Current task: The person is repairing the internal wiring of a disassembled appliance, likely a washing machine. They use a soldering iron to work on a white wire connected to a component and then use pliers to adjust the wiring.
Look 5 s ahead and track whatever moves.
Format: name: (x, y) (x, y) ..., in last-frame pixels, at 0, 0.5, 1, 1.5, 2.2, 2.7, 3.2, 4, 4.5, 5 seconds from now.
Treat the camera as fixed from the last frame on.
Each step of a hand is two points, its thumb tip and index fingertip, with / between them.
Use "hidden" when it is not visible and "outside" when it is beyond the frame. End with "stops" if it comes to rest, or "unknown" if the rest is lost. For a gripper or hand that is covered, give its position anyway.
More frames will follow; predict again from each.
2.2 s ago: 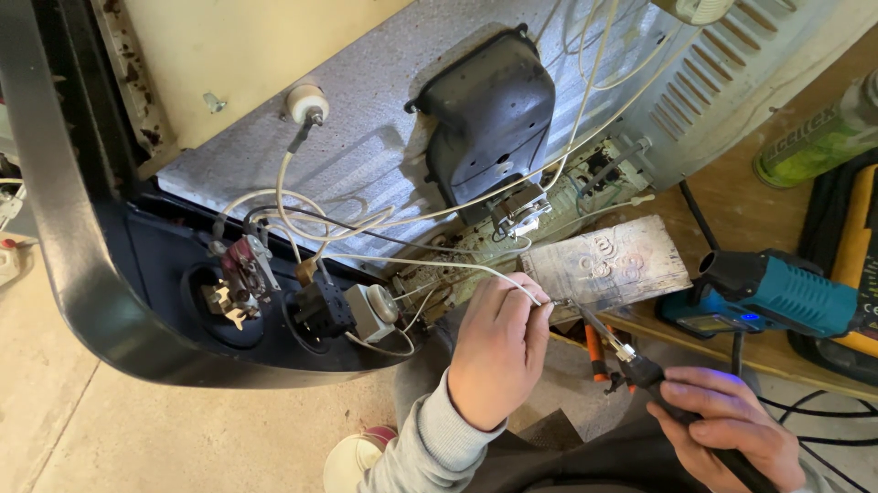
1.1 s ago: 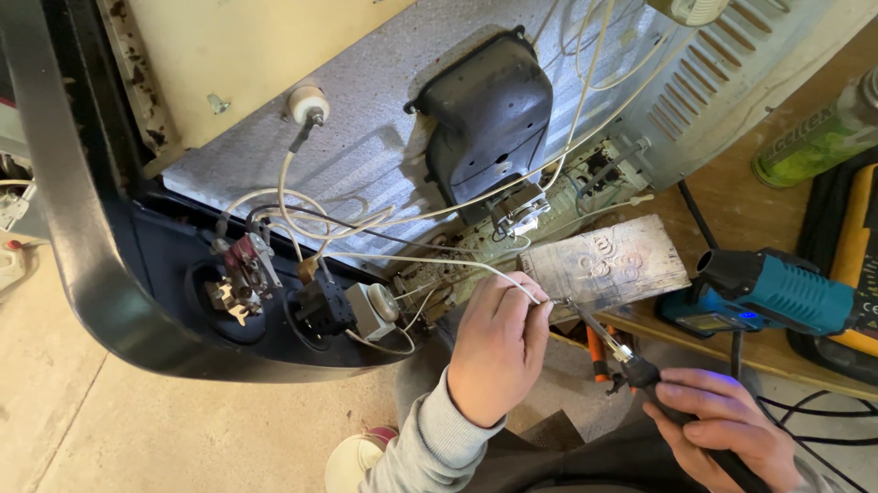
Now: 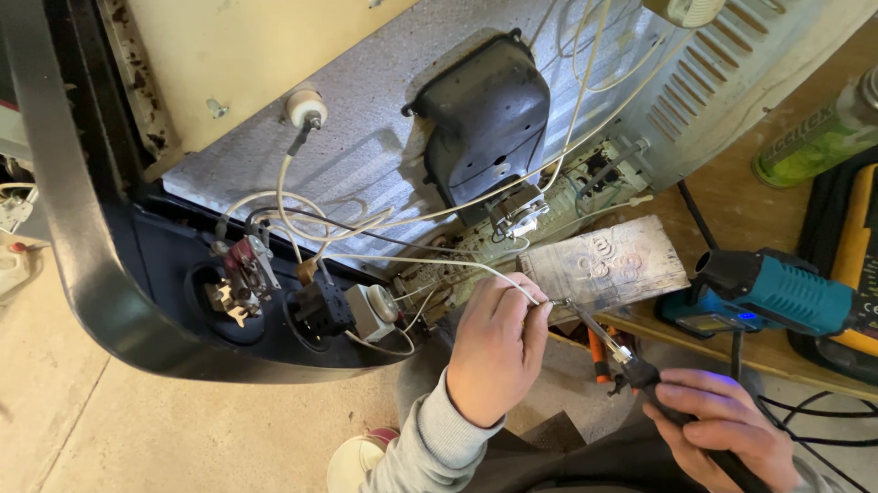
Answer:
right hand: (649, 421)/(696, 415) (648, 419)/(697, 414) (642, 423)/(696, 416) (642, 425)/(695, 421) (652, 429)/(701, 420) (642, 430)/(694, 420) stops

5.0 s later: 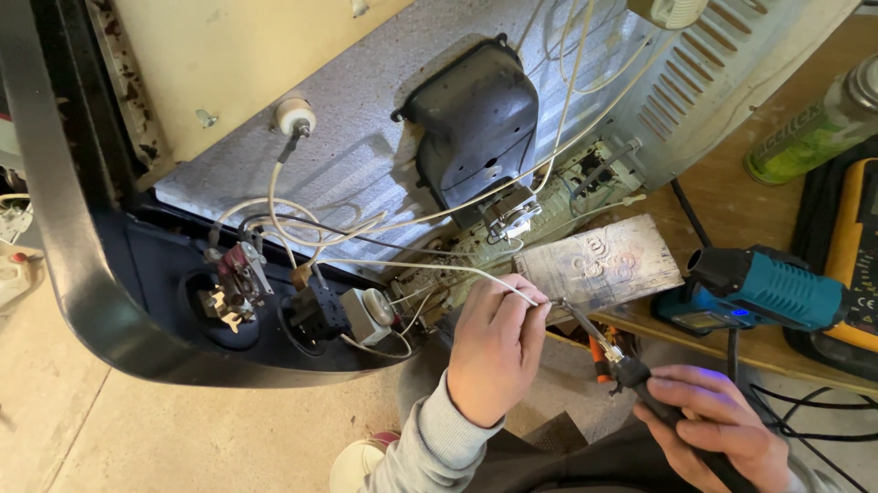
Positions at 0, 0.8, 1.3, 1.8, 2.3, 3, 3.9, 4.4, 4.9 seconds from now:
black soldering iron: (650, 389) (656, 389) (660, 392) (659, 390) (650, 390) (641, 393) (657, 439) (626, 487) (592, 455)
white wire with metal terminal: (457, 267) (454, 266) (453, 269) (452, 273) (452, 276) (452, 277) (453, 277) (479, 285) (498, 283)
left hand: (543, 308)/(535, 303) (538, 308)/(533, 302) (537, 309)/(529, 305) (538, 311)/(530, 305) (537, 313)/(530, 305) (537, 314)/(529, 308) (539, 316)/(529, 310) (563, 331)/(557, 326) (580, 333)/(574, 331)
right hand: (638, 424)/(691, 411) (644, 423)/(692, 411) (648, 430)/(701, 419) (646, 423)/(702, 410) (639, 422)/(688, 413) (629, 426)/(681, 417) (652, 477)/(700, 471) outside/(623, 488) (578, 461)/(575, 447)

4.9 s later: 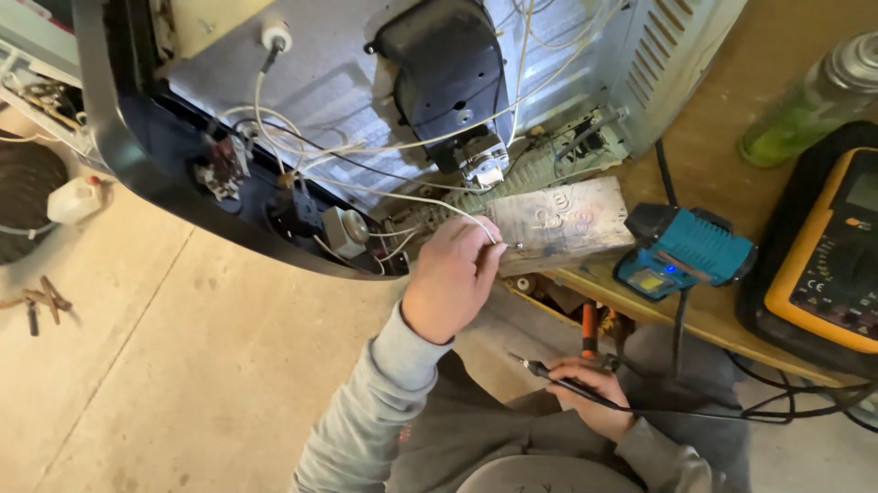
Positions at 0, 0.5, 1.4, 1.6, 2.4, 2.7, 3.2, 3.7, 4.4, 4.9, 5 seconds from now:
black soldering iron: (569, 385) (551, 354) (542, 347) (543, 348) (542, 344) (544, 337) (538, 321) (537, 320) (530, 329) stops
white wire with metal terminal: (425, 201) (430, 201) (389, 220) (392, 219) (400, 204) (390, 184) (360, 206) (365, 213) (369, 202) (373, 198) (361, 210)
left hand: (500, 245)/(492, 242) (509, 243)/(500, 239) (470, 249)/(465, 243) (469, 248)/(466, 242) (470, 264)/(467, 250) (448, 272)/(427, 251) (421, 287)/(420, 276) (418, 282)/(421, 276) (433, 259)/(421, 249) (423, 260)/(416, 250) (415, 259)/(406, 253)
right hand: (555, 389)/(554, 377) (536, 358)/(538, 345) (526, 350)/(530, 336) (526, 352)/(532, 338) (527, 347)/(533, 334) (528, 339)/(531, 326) (520, 328)/(526, 317) (518, 328)/(522, 320) (511, 332)/(516, 321) stops

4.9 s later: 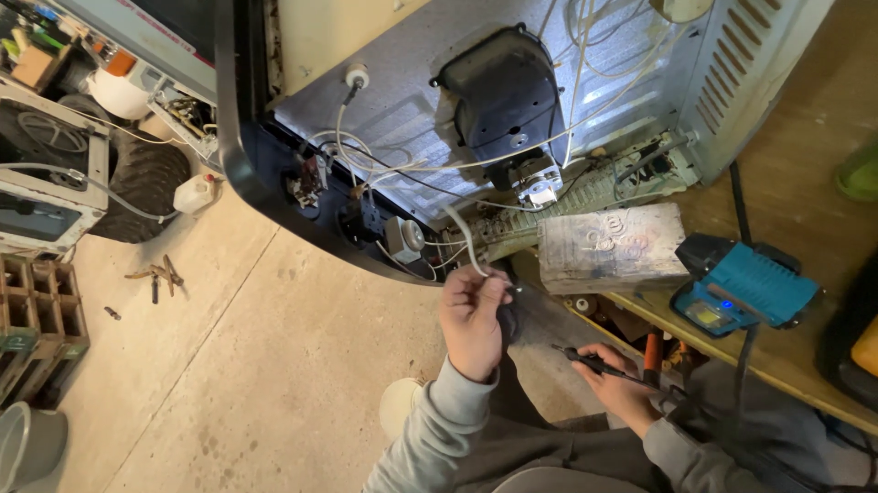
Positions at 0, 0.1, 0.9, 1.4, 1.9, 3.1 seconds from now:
black soldering iron: (597, 364) (596, 364) (593, 386) (594, 389) (593, 395) (596, 397)
white wire with metal terminal: (456, 218) (443, 227) (446, 245) (456, 252) (452, 260) (451, 259)
left hand: (498, 280)/(492, 271) (490, 279)/(482, 272) (477, 240)/(467, 244) (486, 245)/(475, 250) stops
right hand: (575, 365)/(582, 356) (575, 365)/(582, 356) (576, 386)/(583, 374) (575, 390)/(584, 377) (575, 392)/(583, 380) (577, 397)/(585, 385)

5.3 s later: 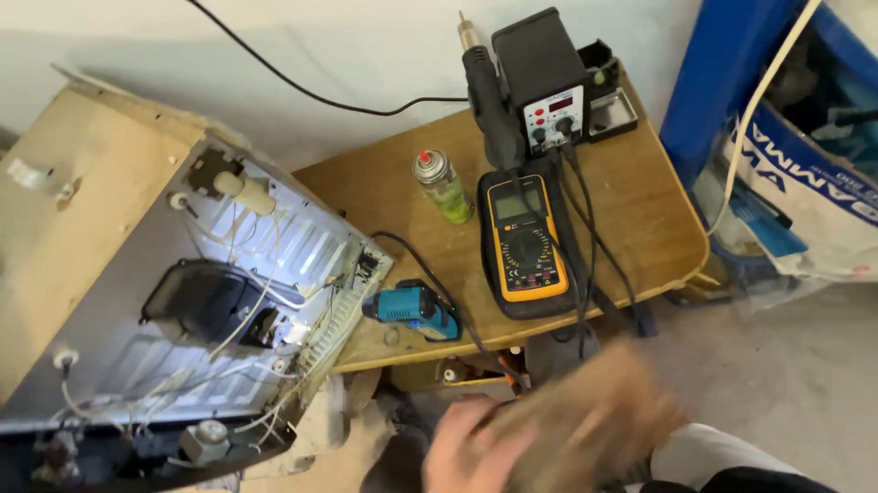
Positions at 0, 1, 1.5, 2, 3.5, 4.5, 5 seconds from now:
black soldering iron: hidden (514, 415) (653, 338) hidden (396, 248) (374, 245) (371, 255)
scorched wooden block: (590, 422) (750, 201) (750, 201) hidden hidden hidden hidden
left hand: (606, 456)/(558, 394) (777, 398)/(758, 322) (419, 352)/(386, 345) (451, 322)/(409, 315) (397, 302)/(382, 282) (334, 373)/(321, 367) (399, 306)/(385, 297)
right hand: (457, 431)/(456, 423) (500, 427)/(494, 411) (638, 373)/(639, 350) unknown

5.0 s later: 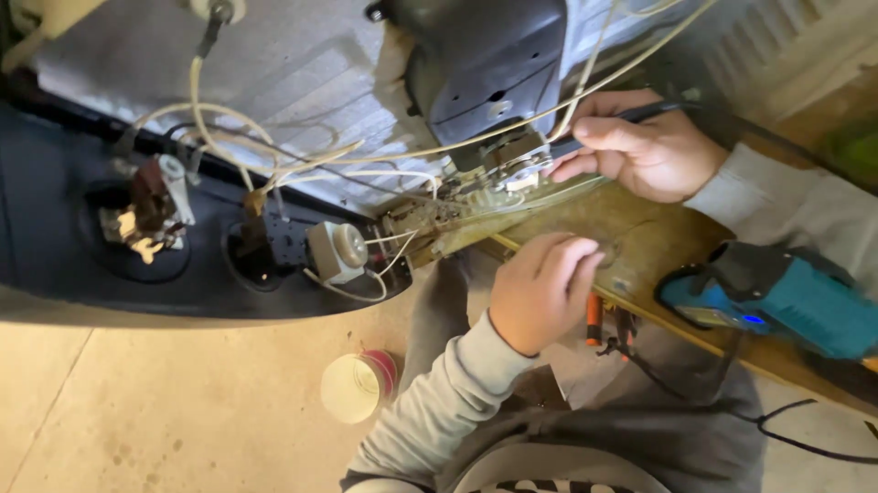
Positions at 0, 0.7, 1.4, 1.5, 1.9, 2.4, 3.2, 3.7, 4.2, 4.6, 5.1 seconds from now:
black soldering iron: (576, 142) (610, 132) (619, 125) (614, 126) (601, 128) (617, 133) (607, 135) (607, 136) (613, 141) (608, 138) (602, 140)
white wire with metal terminal: (377, 173) (377, 173) (402, 144) (402, 153) (390, 188) (395, 193) (385, 199) (380, 205) (382, 212) stops
left hand: (598, 258)/(590, 240) (514, 286)/(501, 278) (464, 184)/(460, 171) (461, 186)/(461, 175) (452, 172)/(446, 178) (463, 171)/(454, 181) (455, 170)/(446, 186) (456, 169)/(442, 189) (455, 171)/(443, 198) (452, 172)/(439, 201) (447, 174)/(436, 200)
right hand: (586, 126)/(567, 133) (621, 107)/(605, 114) (600, 142)/(599, 130) (597, 143)/(595, 134) (583, 143)/(581, 135) (594, 149)/(591, 138) (584, 153)/(584, 137) (585, 152)/(583, 140) (588, 156)/(586, 147) (585, 158)/(585, 149) (579, 161)/(581, 149)

